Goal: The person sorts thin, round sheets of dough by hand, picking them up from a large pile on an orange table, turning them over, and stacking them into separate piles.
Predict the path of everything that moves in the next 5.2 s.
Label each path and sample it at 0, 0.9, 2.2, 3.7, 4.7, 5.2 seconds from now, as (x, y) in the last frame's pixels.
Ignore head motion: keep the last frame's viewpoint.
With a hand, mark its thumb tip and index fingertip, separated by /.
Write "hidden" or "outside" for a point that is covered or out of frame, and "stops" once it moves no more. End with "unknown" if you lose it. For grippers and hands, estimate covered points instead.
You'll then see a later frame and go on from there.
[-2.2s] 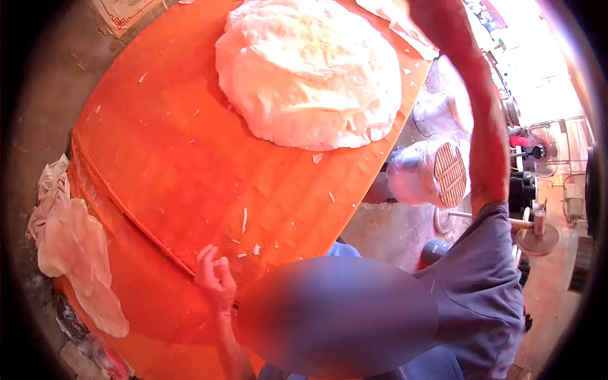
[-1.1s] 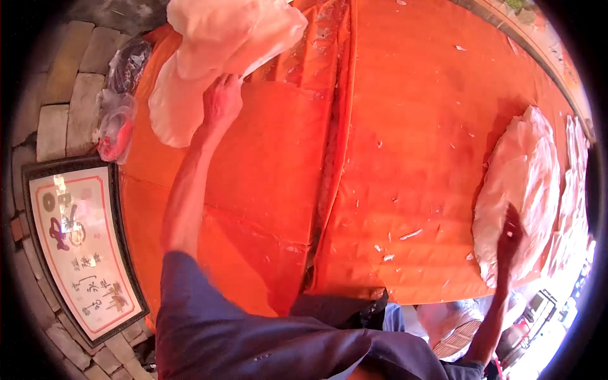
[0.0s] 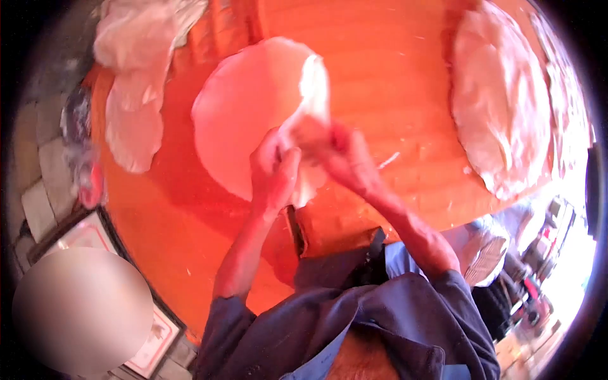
thin round dough sheet: (252, 119) (389, 191) (508, 85) hidden hidden hidden
thin round dough sheet: (133, 125) (133, 125) (133, 125) (130, 116) (250, 109) (286, 99)
thin round dough sheet: hidden hidden hidden (293, 106) (350, 94) (375, 98)
left hand: (294, 143)/(296, 132) (279, 172)/(264, 128) (207, 103)/(197, 94) (150, 118)/(148, 118) (295, 142)/(302, 136) (326, 134)/(335, 132)

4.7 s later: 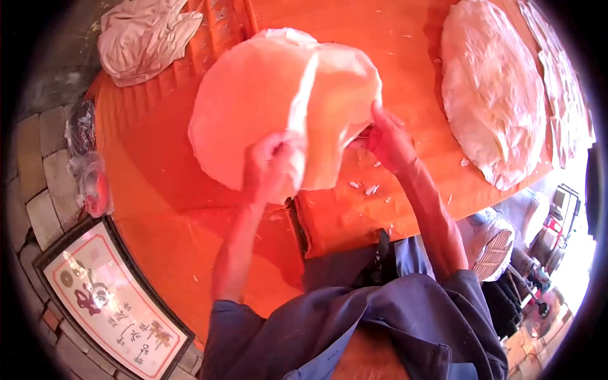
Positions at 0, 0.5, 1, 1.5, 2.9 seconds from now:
thin round dough sheet: (249, 114) (284, 103) (281, 106) (280, 106) hidden
thin round dough sheet: (342, 95) (366, 96) (366, 95) (368, 99) hidden
left hand: (292, 143)/(299, 137) (321, 134)/(330, 132) (330, 139)/(321, 117) (313, 133)/(313, 134) unknown
right hand: (376, 104)/(350, 109) (376, 114)/(354, 115) (357, 123)/(349, 119) (359, 129)/(353, 123) unknown

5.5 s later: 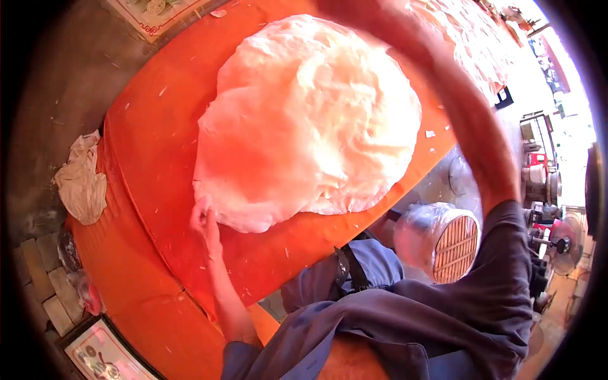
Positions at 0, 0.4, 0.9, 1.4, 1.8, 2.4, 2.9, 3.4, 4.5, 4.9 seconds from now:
thin round dough sheet: (261, 161) (257, 152) (300, 158) (300, 158) (300, 158) hidden hidden hidden hidden hidden
thin round dough sheet: hidden (339, 74) (377, 72) (361, 59) (343, 20) (386, 58) (455, 88) (455, 75) (465, 74) (465, 74)
thin round dough sheet: hidden hidden hidden hidden hidden (491, 77) (482, 81) (514, 88) (547, 74) (497, 57)
thin round dough sheet: hidden hidden hidden hidden hidden hidden (473, 57) (473, 57) (472, 63) (468, 73)
left hand: (209, 206)/(201, 196) (314, 149)/(303, 121) (345, 90)/(340, 62) (323, 8)/(323, 1) outside (389, 62)/(388, 48) (442, 71)/(432, 72) (453, 55)/(448, 51) (469, 54)/(462, 48) (468, 54)/(461, 51)
right hand: (291, 30)/(290, 18) (353, 152)/(347, 124) (439, 174)/(442, 157) (441, 176)/(442, 161) (440, 173)/(441, 159) (467, 151)/(465, 145) (496, 101)/(490, 103) (517, 97)/(515, 98) (546, 67)/(544, 66) (509, 72)/(509, 73)

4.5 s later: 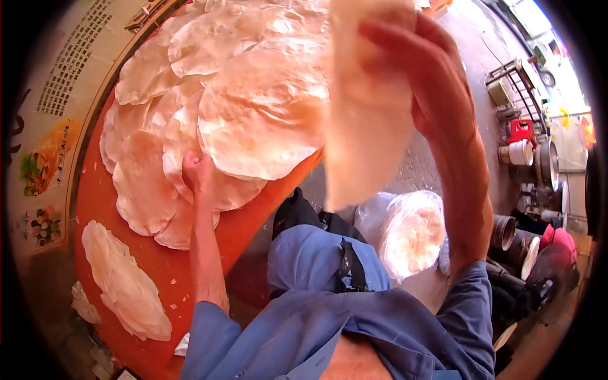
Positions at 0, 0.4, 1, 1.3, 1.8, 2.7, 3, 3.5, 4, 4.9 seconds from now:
thin round dough sheet: (366, 104) (286, 87) (337, 14) outside outside hidden hidden hidden hidden hidden
thin round dough sheet: (266, 119) (250, 157) (239, 131) (232, 62) outside outside hidden hidden hidden hidden
thin round dough sheet: hidden hidden hidden hidden (404, 7) outside outside outside outside hidden
thin round dough sheet: hidden hidden hidden (339, 45) (339, 45) (330, 43) (340, 43) (325, 6) outside outside
thin round dough sheet: hidden hidden hidden hidden hidden hidden hidden hidden outside (411, 2)
left hand: (204, 154)/(194, 151) (209, 149)/(202, 149) (170, 140)/(172, 137) (173, 58)/(173, 57) outside (383, 47)/(368, 27) (384, 32)/(368, 17) outside outside (377, 7)/outside
right hand: (382, 39)/(369, 35) (347, 86)/(354, 85) outside outside (403, 7)/(406, 8) outside outside outside/(425, 0) outside (418, 3)/(420, 8)

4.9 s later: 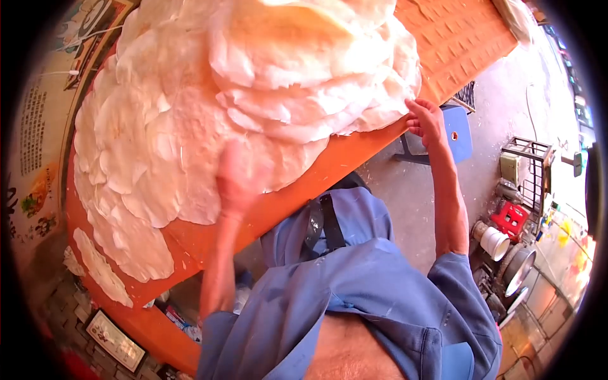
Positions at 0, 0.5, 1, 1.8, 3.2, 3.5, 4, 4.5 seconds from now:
thin round dough sheet: (388, 100) (375, 99) (497, 24) (347, 10) hidden hidden hidden hidden
thin round dough sheet: (280, 160) (262, 153) (220, 232) (162, 66) (234, 19) (234, 19) hidden hidden
thin round dough sheet: hidden hidden hidden hidden (151, 57) (142, 35) (221, 32) (235, 115)
left hand: (261, 160)/(240, 135) (261, 173)/(263, 163) (210, 272)/(211, 265) (74, 212)/(68, 190) (175, 85)/(168, 79) (138, 76)/(137, 76) (151, 109)/(156, 102) (192, 185)/(173, 186)
right hand: (408, 100)/(412, 103) (392, 96)/(388, 99) outside outside/(366, 5) unknown

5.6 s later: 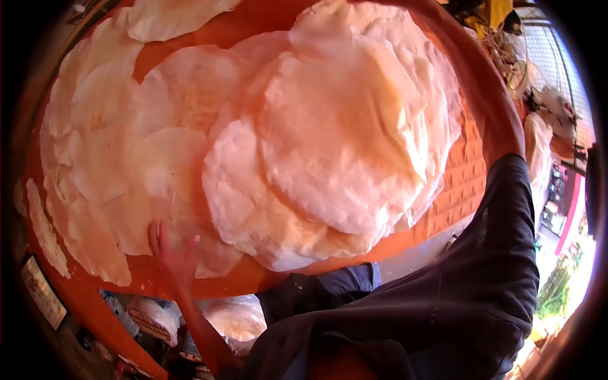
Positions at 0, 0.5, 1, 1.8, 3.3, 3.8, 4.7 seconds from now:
thin round dough sheet: (342, 133) (342, 126) (342, 120) (325, 128) hidden hidden hidden
thin round dough sheet: hidden hidden (536, 139) (447, 116) (288, 176) (288, 176) hidden
thin round dough sheet: (103, 133) (103, 133) (103, 133) (103, 133) (97, 156) (107, 213) (361, 154)
thin round dough sheet: (176, 195) (176, 195) (176, 195) (176, 195) (136, 213) (135, 240) (82, 239)

